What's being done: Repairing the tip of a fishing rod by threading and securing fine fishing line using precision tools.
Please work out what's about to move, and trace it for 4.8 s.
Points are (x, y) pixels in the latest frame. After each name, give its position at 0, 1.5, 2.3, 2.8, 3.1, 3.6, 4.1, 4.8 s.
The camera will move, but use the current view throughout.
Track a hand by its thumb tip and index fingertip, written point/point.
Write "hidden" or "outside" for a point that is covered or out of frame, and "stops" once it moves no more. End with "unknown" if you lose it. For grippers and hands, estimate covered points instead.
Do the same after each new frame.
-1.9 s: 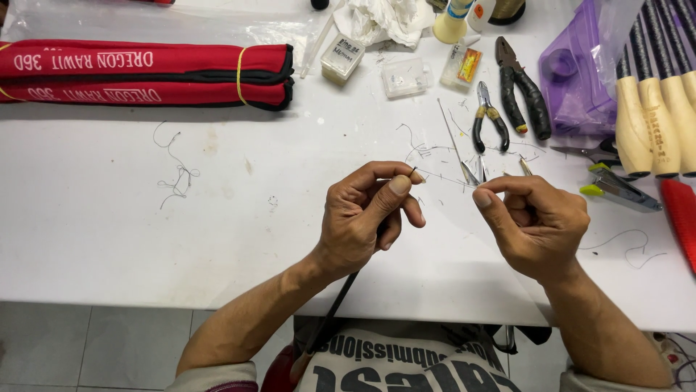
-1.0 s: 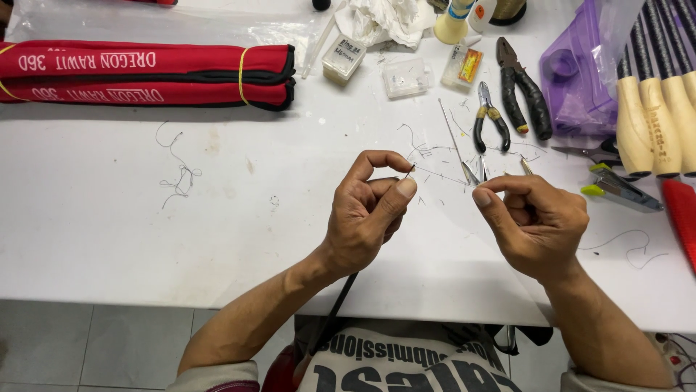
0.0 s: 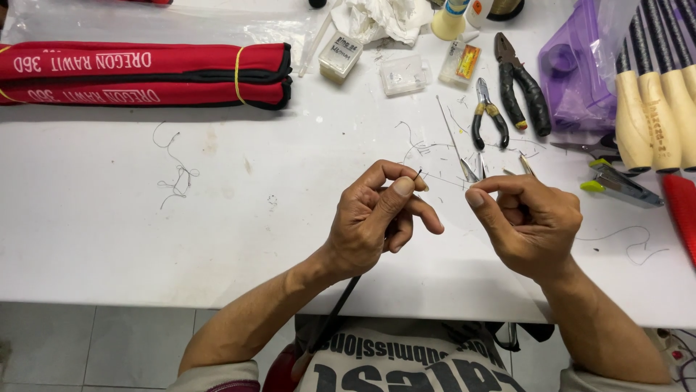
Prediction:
left hand: (405, 182)/(418, 193) (408, 185)/(419, 188) (411, 187)/(429, 191) (411, 186)/(429, 192) (419, 194)/(417, 179) (409, 187)/(412, 187) (406, 184)/(411, 185) (406, 183)/(424, 190)

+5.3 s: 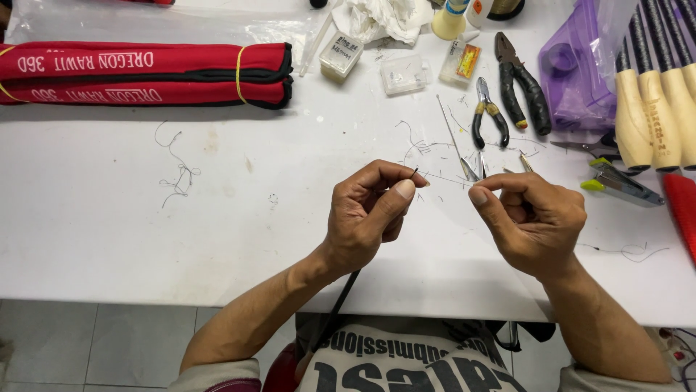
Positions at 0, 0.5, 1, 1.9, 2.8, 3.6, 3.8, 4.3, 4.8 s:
fine fishing line: (460, 183) (461, 183) (461, 182) (461, 183) (458, 187) (447, 191) (445, 192) (437, 195) (443, 205)
left hand: (406, 187)/(421, 187) (410, 187)/(416, 171) (404, 184)/(407, 186) (407, 182)/(425, 190) (413, 184)/(421, 186) (410, 183)/(421, 183) (409, 181)/(423, 179) (424, 188)/(424, 183) (408, 179)/(413, 177)
right hand: (477, 190)/(484, 186) (477, 189)/(484, 187) (477, 190)/(485, 187) (476, 191)/(484, 188) (471, 193)/(480, 190) (459, 202)/(466, 199) (456, 200)/(459, 196) (446, 202)/(449, 200) (504, 150)/(484, 135)

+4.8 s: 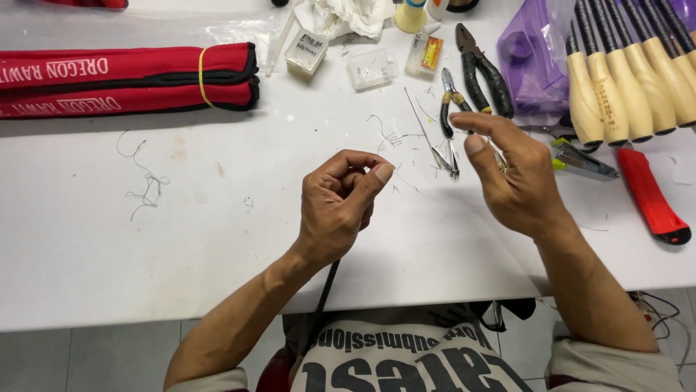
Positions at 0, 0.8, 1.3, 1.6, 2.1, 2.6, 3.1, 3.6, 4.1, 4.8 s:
fine fishing line: (419, 193) (442, 204) (454, 203) (453, 201) (449, 200) (450, 200) (446, 198) (444, 193) (446, 194) (455, 198)
long thin metal needle tool: (420, 122) (420, 122) (420, 122) (420, 109) (419, 86) (425, 95) (410, 75) (389, 76) (385, 76) (389, 97)
right hand: (472, 135)/(453, 122) (425, 125)/(438, 127) (424, 124)/(421, 101) (428, 125)/(412, 98) (429, 92)/(434, 67) (425, 102)/(420, 91) (428, 76)/(430, 80) (410, 78)/(412, 83) (405, 78)/(409, 83) (438, 103)/(439, 111)

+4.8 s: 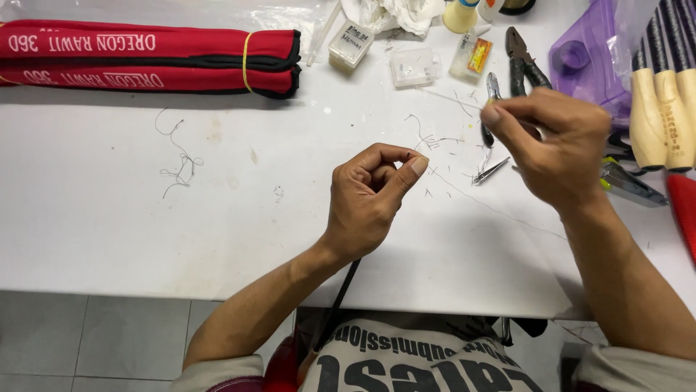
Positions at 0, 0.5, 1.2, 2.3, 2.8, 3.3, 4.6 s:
fine fishing line: (500, 212) (478, 204) (476, 203) (488, 210) (488, 210) (493, 215) (477, 209)
long thin metal needle tool: (473, 106) (478, 181) (477, 180) (442, 79) (449, 77) (504, 147) (472, 184)
right hand: (487, 110)/(486, 118) (487, 184)/(498, 180) (487, 182)/(497, 179) (449, 78)/(454, 89) (455, 77)/(459, 82) (520, 155)/(519, 165) (483, 186)/(491, 185)

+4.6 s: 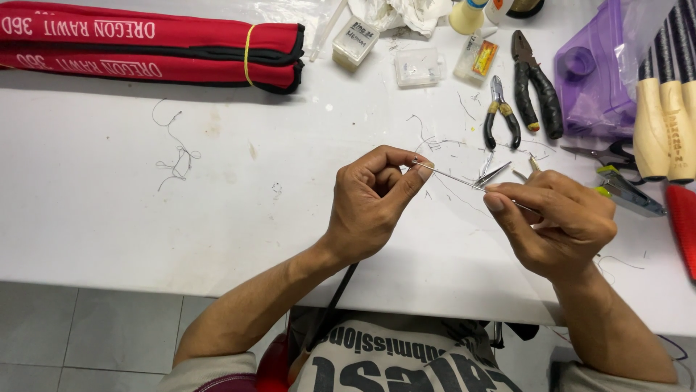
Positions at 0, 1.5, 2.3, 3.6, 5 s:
fine fishing line: (484, 213) (498, 221) (496, 220) (505, 224) (481, 221)
long thin metal needle tool: (478, 187) (472, 94) (450, 80) (512, 139) (485, 190)
left hand: (427, 169)/(425, 173) (429, 167)/(425, 174) (431, 169)/(428, 175) (433, 169)/(429, 175) (416, 176)/(410, 141)
right hand: (489, 190)/(497, 189) (477, 92)/(479, 99) (457, 79)/(461, 91) (524, 142)/(525, 148) (502, 196)/(507, 196)

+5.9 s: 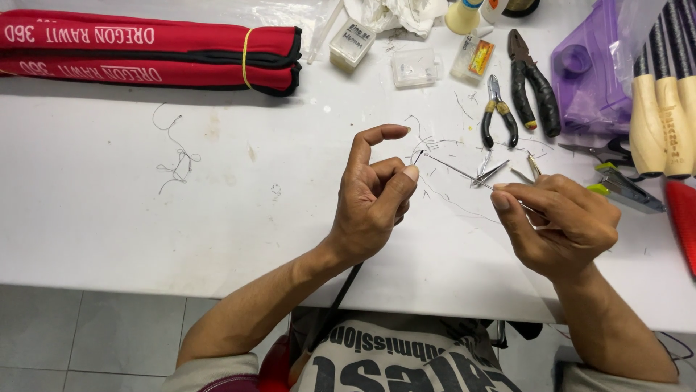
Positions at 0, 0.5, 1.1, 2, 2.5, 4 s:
fine fishing line: (478, 216) (480, 215) (481, 216) (490, 220) (486, 222) (507, 221)
long thin metal needle tool: (483, 184) (487, 184) (488, 183) (518, 127) (476, 84) (468, 99)
left hand: (412, 173)/(406, 137) (412, 172)/(408, 138) (412, 174)/(410, 137) (414, 169)/(410, 141) (414, 168)/(419, 166) (415, 172)/(419, 170)
right hand: (499, 188)/(505, 192) (497, 187)/(503, 191) (497, 188)/(504, 190) (534, 134)/(524, 138) (473, 100)/(482, 114) (602, 190)/(601, 176)

